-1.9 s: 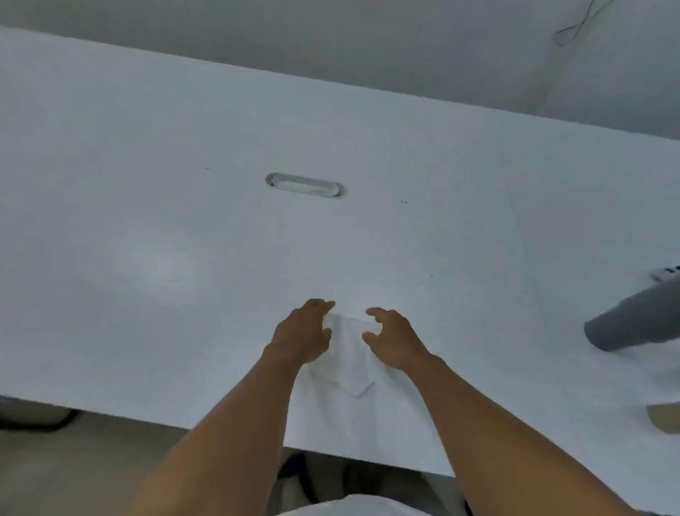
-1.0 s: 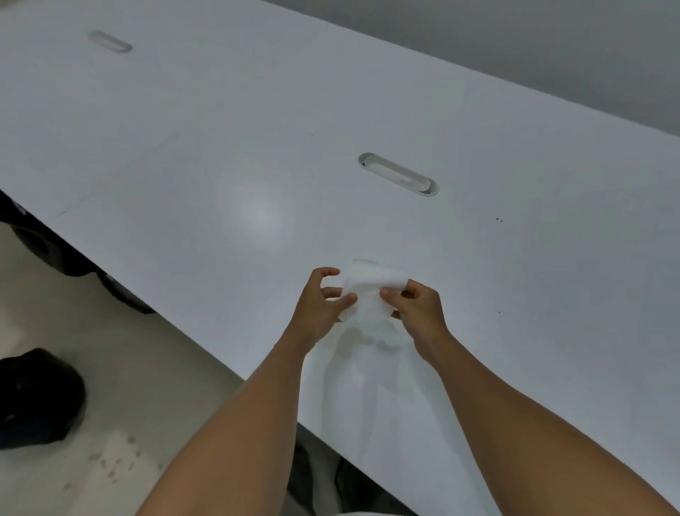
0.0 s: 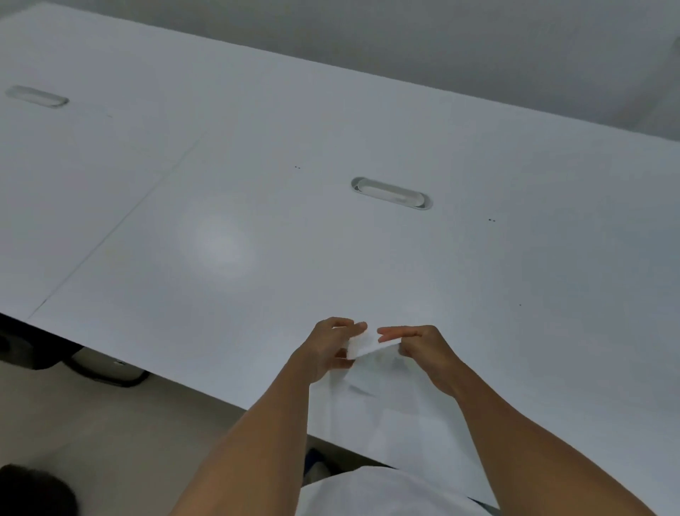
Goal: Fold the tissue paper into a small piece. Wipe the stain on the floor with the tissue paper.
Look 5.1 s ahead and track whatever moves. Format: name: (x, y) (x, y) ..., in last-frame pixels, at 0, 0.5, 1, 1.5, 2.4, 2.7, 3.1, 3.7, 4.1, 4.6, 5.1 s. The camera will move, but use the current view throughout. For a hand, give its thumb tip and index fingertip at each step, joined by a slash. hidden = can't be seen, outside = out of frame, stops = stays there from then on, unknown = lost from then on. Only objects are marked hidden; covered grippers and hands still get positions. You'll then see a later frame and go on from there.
white tissue paper: (370, 351) (347, 350) outside outside outside outside outside outside outside outside outside
left hand: (367, 325)/(359, 329) (344, 329)/(333, 321) outside outside outside outside outside outside outside outside outside
right hand: (404, 353)/(379, 343) (359, 345)/(355, 333) outside outside outside outside outside outside outside outside outside

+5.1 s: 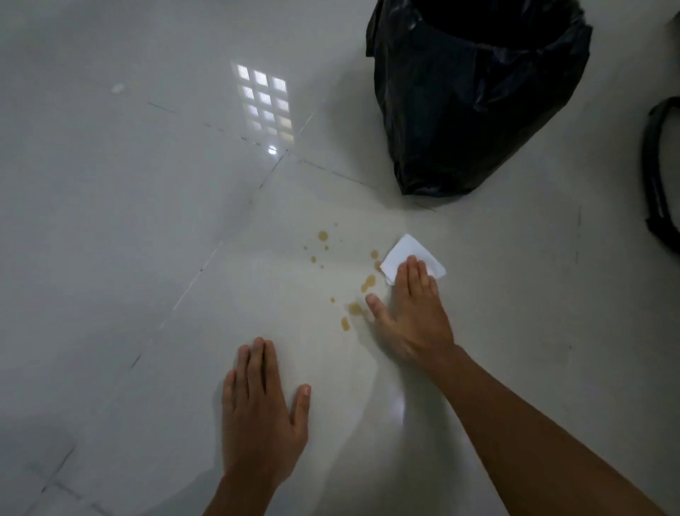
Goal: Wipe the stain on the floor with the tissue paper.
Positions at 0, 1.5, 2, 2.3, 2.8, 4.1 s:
white tissue paper: (410, 261) (305, 229) (252, 248) (343, 211) (443, 229) (359, 265)
left hand: (301, 390)/(266, 349) (257, 324)/(227, 288) stops
right hand: (369, 298)/(408, 265) (289, 272)/(306, 228) (252, 286)/(257, 247) (326, 250)/(345, 212) (391, 247)/(439, 234) (324, 314)/(357, 269)

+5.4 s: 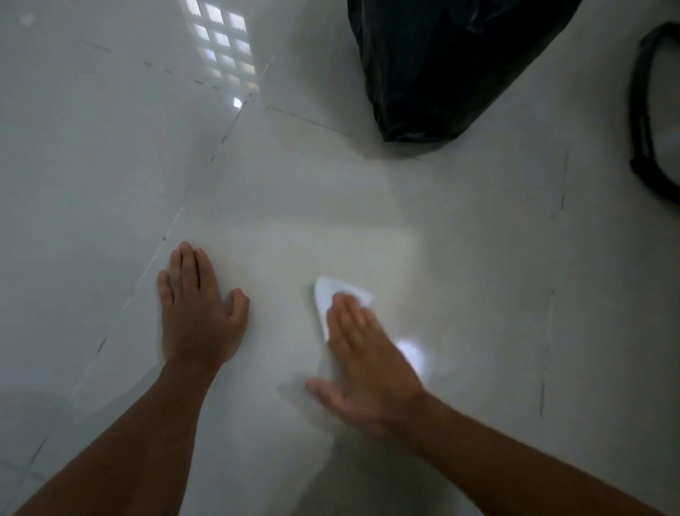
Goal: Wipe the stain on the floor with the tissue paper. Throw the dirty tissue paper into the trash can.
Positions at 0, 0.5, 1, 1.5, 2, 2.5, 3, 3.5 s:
white tissue paper: (338, 302) (350, 314) (294, 222) (345, 229) (335, 314) (382, 313) (349, 356) outside
left hand: (234, 295)/(195, 257) (232, 294)/(195, 258) (232, 295)/(194, 259) (232, 294)/(196, 260) (235, 293)/(197, 259) (236, 294)/(201, 264) (251, 305)/(220, 277) outside
right hand: (312, 378)/(338, 313) (342, 367)/(352, 319) (296, 254)/(292, 228) (360, 234)/(359, 228) (347, 312)/(341, 315) (395, 323)/(389, 324) (366, 358)/(350, 350) outside

